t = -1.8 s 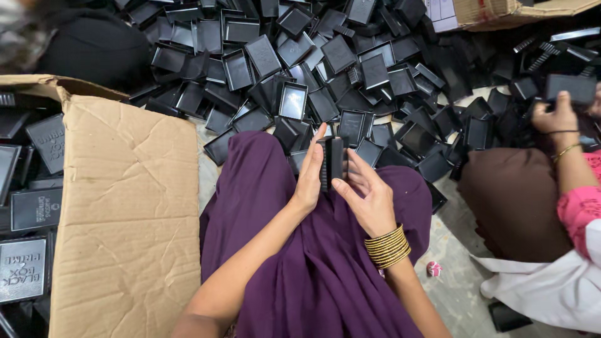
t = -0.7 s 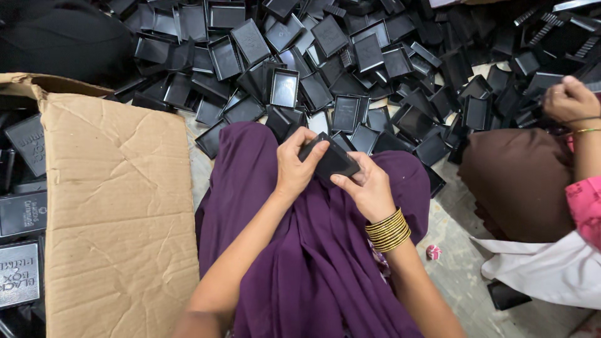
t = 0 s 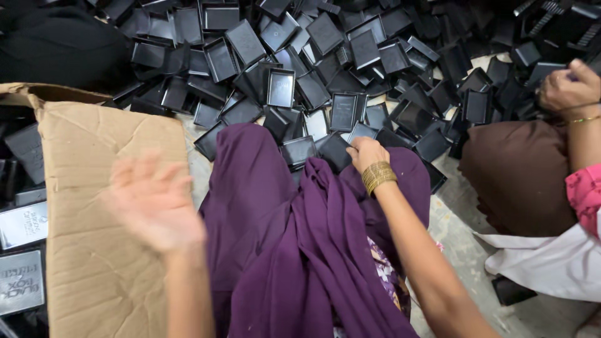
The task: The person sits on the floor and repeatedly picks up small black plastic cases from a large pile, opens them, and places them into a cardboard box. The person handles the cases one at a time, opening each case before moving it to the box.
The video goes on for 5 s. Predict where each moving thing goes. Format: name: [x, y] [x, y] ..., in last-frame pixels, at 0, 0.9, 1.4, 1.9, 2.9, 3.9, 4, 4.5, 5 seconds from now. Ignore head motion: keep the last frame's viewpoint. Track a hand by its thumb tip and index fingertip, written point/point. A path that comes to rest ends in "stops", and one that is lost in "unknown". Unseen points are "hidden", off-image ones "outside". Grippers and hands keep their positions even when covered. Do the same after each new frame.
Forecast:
black plastic case half: [362, 135] [387, 179] [381, 149] [376, 144] [353, 152] [202, 169] [0, 240] hidden hidden
black plastic case half: hidden hidden [349, 119] [354, 135] [340, 141] [199, 158] [1, 232] hidden hidden
left hand: [112, 194]/[137, 166] [341, 107]/[336, 101] [355, 137]/[346, 112] [359, 158]/[364, 130] [350, 137]/[356, 133] [156, 184]/[167, 169] [3, 285]/[26, 226] [315, 70]/[300, 55] [336, 36]/[311, 5]
right hand: [347, 148]/[354, 142] [386, 205]/[395, 179] [368, 166]/[391, 142] [364, 170]/[394, 134] [348, 176]/[371, 138] [367, 168]/[365, 163] [382, 160]/[381, 154] [356, 144]/[366, 142] [347, 117]/[355, 116]

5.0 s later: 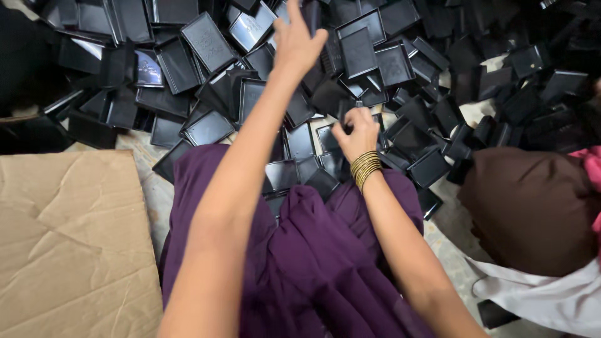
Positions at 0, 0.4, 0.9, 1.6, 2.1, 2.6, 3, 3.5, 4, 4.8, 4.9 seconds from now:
black plastic case half: [349, 115] [401, 187] [380, 208] [311, 202] [310, 214] outside hidden hidden hidden hidden hidden
black plastic case half: [310, 17] [181, 169] [238, 171] [300, 201] [304, 212] outside hidden hidden hidden hidden hidden
black plastic case half: hidden hidden hidden hidden hidden hidden [327, 101] [381, 198] [358, 168] [289, 202] [296, 203]
black plastic case half: hidden hidden hidden hidden hidden hidden hidden [252, 91] [244, 178] [280, 197] [281, 196]
left hand: [323, 28]/outside [199, 192]/[176, 148] [247, 178]/[228, 145] [288, 203]/[304, 162] [302, 202]/[286, 210] outside [251, 144]/[248, 136] [247, 110]/[241, 81] [222, 170]/[234, 140] [265, 193]/[274, 160] [282, 181]/[284, 174]
right hand: [336, 124]/[344, 123] [417, 185]/[414, 163] [378, 229]/[399, 189] [304, 236]/[323, 186] [317, 230]/[322, 201] [313, 176]/[313, 160] [330, 107]/[322, 85] [399, 219]/[393, 197] [357, 196]/[376, 163] [282, 230]/[295, 182] [292, 226]/[302, 190]

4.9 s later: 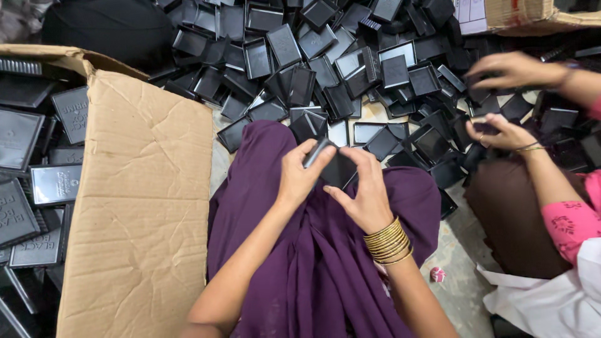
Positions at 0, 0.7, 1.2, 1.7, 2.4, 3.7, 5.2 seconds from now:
black plastic case half: [335, 167] [177, 157] hidden hidden hidden hidden hidden
black plastic case half: [324, 160] [174, 155] hidden hidden hidden hidden hidden
black plastic case half: hidden hidden hidden hidden [313, 134] [321, 145] [134, 163]
black plastic case half: hidden hidden hidden hidden [262, 111] [308, 148] [130, 162]
left hand: [327, 148]/[327, 147] [125, 173]/[140, 156] [268, 123]/[271, 117] [301, 131]/[297, 123] [271, 123]/[259, 111] [292, 138]/[317, 138] [80, 178]/[123, 163]
right hand: [329, 188]/[346, 150] [320, 175]/[320, 154] [368, 93]/[361, 75] [361, 122]/[371, 102] [325, 142]/[318, 126] [322, 171]/[335, 134] [334, 159]/[342, 140]

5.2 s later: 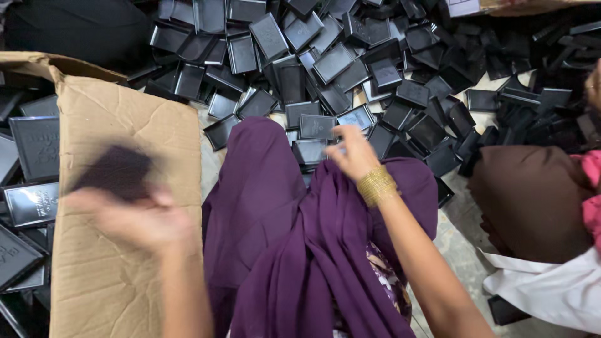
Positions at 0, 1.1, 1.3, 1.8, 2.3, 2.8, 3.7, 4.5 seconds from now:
black plastic case half: hidden [279, 127] [276, 129] [279, 131] [293, 134] [297, 133] [87, 149] hidden
black plastic case half: hidden [327, 131] [316, 126] [321, 115] [301, 131] [300, 135] [88, 152] hidden
black plastic case half: hidden hidden hidden hidden hidden hidden [375, 135] [384, 174]
left hand: [60, 194]/[106, 173] [257, 120]/[268, 102] [258, 121]/[265, 103] [261, 120]/[271, 104] [276, 121]/[287, 104] [272, 125]/[287, 113] [53, 178]/[97, 157] [346, 154]/[345, 144]
right hand: [328, 153]/[335, 133] [324, 147]/[322, 123] [325, 145]/[329, 116] [320, 130]/[334, 111] [297, 150]/[311, 109] [300, 157]/[318, 113] [357, 137]/[378, 139] [376, 191]/[402, 161]

